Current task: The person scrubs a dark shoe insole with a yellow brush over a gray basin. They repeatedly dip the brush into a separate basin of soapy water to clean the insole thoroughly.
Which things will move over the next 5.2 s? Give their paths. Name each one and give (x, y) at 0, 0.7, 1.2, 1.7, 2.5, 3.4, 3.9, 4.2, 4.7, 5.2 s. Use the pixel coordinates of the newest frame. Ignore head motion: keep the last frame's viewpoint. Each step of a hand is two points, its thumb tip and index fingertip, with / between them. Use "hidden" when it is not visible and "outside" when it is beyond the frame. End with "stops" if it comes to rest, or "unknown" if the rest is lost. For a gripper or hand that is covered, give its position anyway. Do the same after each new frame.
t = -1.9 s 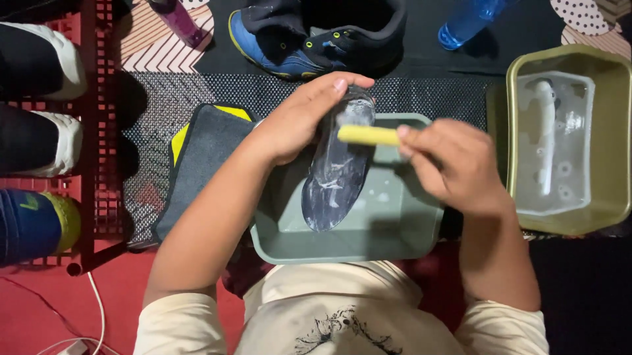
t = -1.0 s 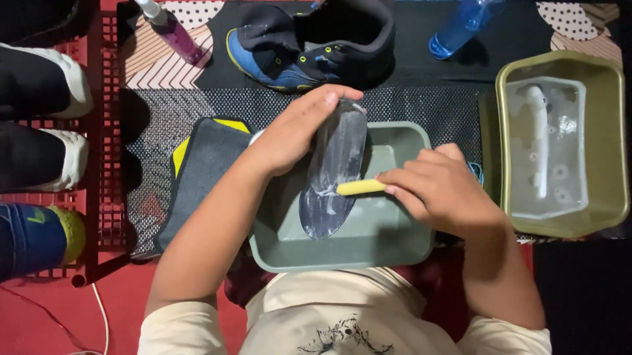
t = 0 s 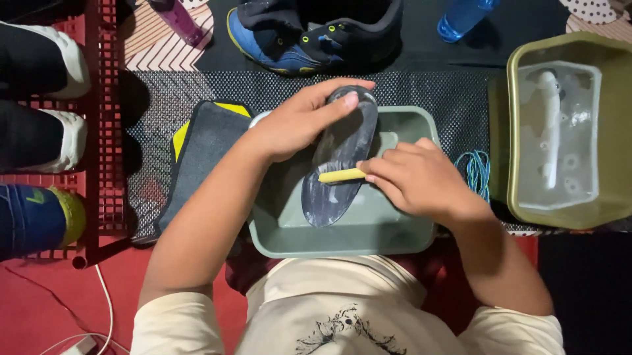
dark shoe insole: (342, 156) (378, 166) (349, 101) (329, 96) (313, 88) (340, 82) (328, 83) (315, 72) (316, 77) (323, 85)
yellow scrub brush: (347, 176) (388, 186) (382, 144) (388, 132) (341, 166) (353, 142) (342, 155) (335, 191) (351, 181) (371, 171)
left hand: (352, 96)/(371, 84) (401, 135)/(410, 129) (305, 67)/(381, 95) (286, 50)/(367, 88) (258, 55)/(348, 73) (297, 43)/(373, 74) (287, 46)/(360, 72) (268, 41)/(354, 77) (266, 39)/(354, 68) (273, 47)/(363, 85)
right hand: (367, 175)/(368, 172) (402, 187)/(402, 174) (402, 154)/(403, 140) (408, 145)/(411, 129) (375, 169)/(366, 160) (385, 154)/(377, 140) (375, 162)/(363, 149) (362, 190)/(347, 182) (383, 184)/(370, 173) (406, 173)/(393, 163)

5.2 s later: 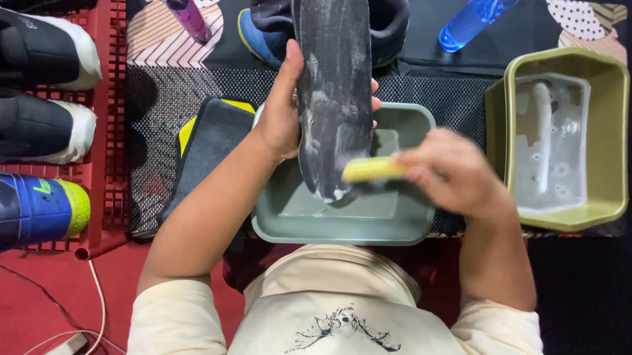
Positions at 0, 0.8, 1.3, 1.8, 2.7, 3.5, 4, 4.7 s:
yellow scrub brush: (376, 169) (364, 172) (366, 176) (375, 165) (362, 155) (353, 183) (365, 167) (351, 186)
left hand: (290, 45)/(373, 85) (286, 45)/(369, 81) (272, 42)/(360, 62) (287, 45)/(371, 80) (286, 43)/(364, 72) (278, 43)/(359, 63) (276, 44)/(362, 70) (290, 39)/(368, 68)
right hand: (409, 171)/(398, 161) (396, 172)/(383, 162) (398, 176)/(383, 168) (408, 166)/(395, 157) (397, 158)/(383, 147) (382, 178)/(368, 174) (399, 166)/(384, 158) (375, 184)/(360, 177)

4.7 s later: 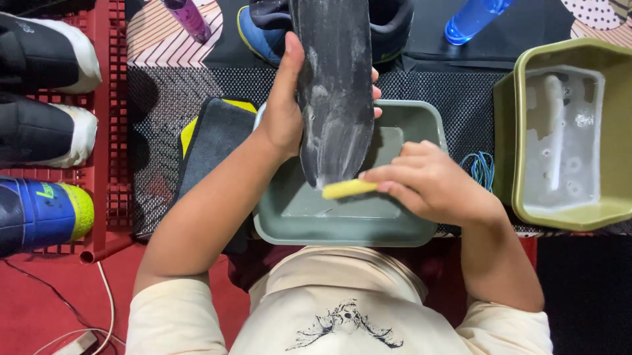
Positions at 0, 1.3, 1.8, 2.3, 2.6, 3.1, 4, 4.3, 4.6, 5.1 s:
dark shoe insole: (335, 77) (343, 87) (341, 81) (331, 81) (332, 82) (335, 83) (337, 82) (329, 86) (332, 90) (337, 95)
yellow scrub brush: (354, 187) (362, 160) (349, 187) (352, 197) (362, 171) (358, 191) (351, 197) (371, 173) (371, 193) (383, 146)
left hand: (288, 38)/(370, 67) (296, 51)/(380, 86) (299, 53)/(374, 83) (285, 42)/(365, 70) (283, 42)/(369, 70) (289, 50)/(370, 77) (289, 63)/(372, 80) (278, 71)/(369, 78) (280, 83)/(369, 83) (289, 64)/(378, 75)
right hand: (380, 185)/(364, 177) (392, 163)/(380, 155) (373, 185)/(362, 177) (379, 194)/(362, 184) (393, 170)/(379, 166) (383, 190)/(370, 180) (375, 195)/(358, 186) (398, 172)/(382, 169) (403, 186)/(383, 181) (418, 147)/(404, 138)

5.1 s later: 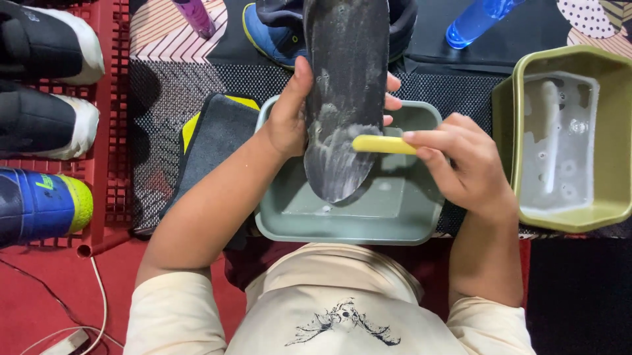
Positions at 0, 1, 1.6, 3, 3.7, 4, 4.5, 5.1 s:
dark shoe insole: (346, 93) (344, 87) (343, 83) (341, 106) (331, 102) (339, 100) (343, 103) (328, 108)
yellow scrub brush: (387, 145) (360, 168) (352, 190) (366, 179) (355, 209) (356, 162) (381, 176) (361, 218)
left hand: (300, 60)/(386, 74) (302, 46)/(382, 73) (304, 47)/(378, 65) (370, 84)/(348, 57) (345, 63)/(344, 35) (324, 54)/(366, 60) (321, 37)/(336, 31) (314, 34)/(336, 41)
right hand: (421, 147)/(408, 138) (389, 167)/(376, 161) (382, 184)/(363, 179) (401, 174)/(383, 167) (388, 197)/(364, 199) (387, 168)/(372, 155) (410, 178)/(398, 167) (397, 217)/(375, 209)

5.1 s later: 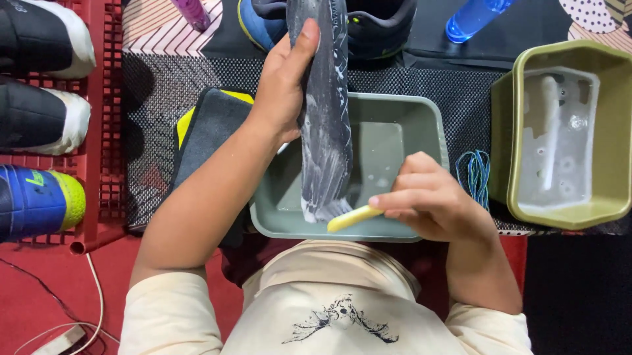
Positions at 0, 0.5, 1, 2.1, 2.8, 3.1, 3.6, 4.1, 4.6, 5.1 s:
dark shoe insole: (325, 103) (324, 104) (329, 107) (328, 107) (327, 107) (330, 105) (335, 108) (339, 135) (359, 142) (347, 143)
yellow scrub brush: (358, 215) (349, 224) (358, 219) (362, 191) (337, 226) (359, 200) (379, 168) (391, 155) (381, 189) (366, 188)
left hand: (309, 26)/(332, 33) (313, 28)/(334, 29) (324, 34)/(340, 41) (327, 32)/(343, 41) (328, 34)/(341, 40) (328, 33)/(340, 35) (337, 46)/(345, 51) (370, 81)/(378, 91) (372, 100)/(383, 90) (365, 73)/(388, 49)
right hand: (394, 214)/(372, 206) (383, 218)/(361, 213) (392, 215)/(371, 210) (388, 187)/(380, 180) (370, 219)/(347, 214) (392, 200)/(373, 194) (410, 171)/(395, 159) (419, 160)/(405, 145) (416, 191)/(400, 179) (396, 183)/(381, 176)

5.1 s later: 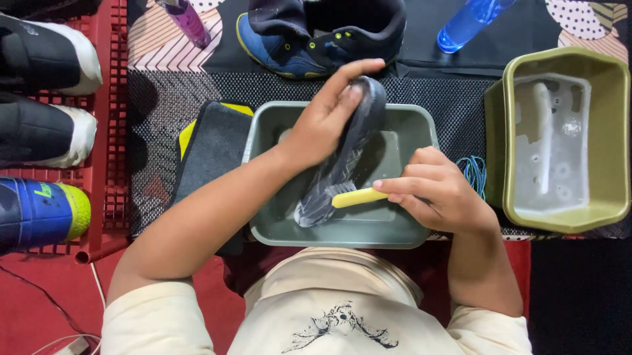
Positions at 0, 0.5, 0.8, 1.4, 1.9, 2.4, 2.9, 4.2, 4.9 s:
yellow scrub brush: (362, 196) (367, 170) (370, 182) (388, 159) (358, 207) (353, 222) (368, 183) (346, 225) (363, 182)
left hand: (357, 87)/(379, 64) (349, 99)/(385, 79) (352, 104)/(385, 93) (359, 106)/(393, 97) (357, 106)/(391, 96) (360, 108)/(393, 97) (360, 111)/(393, 99) (359, 107)/(392, 97) (358, 100)/(385, 94)
right hand: (391, 192)/(377, 185) (397, 174)/(382, 164) (402, 180)/(384, 174) (415, 167)/(403, 152) (392, 203)/(368, 197) (380, 217)/(361, 213) (395, 185)/(381, 172) (374, 217)/(355, 213) (394, 185)/(384, 177)

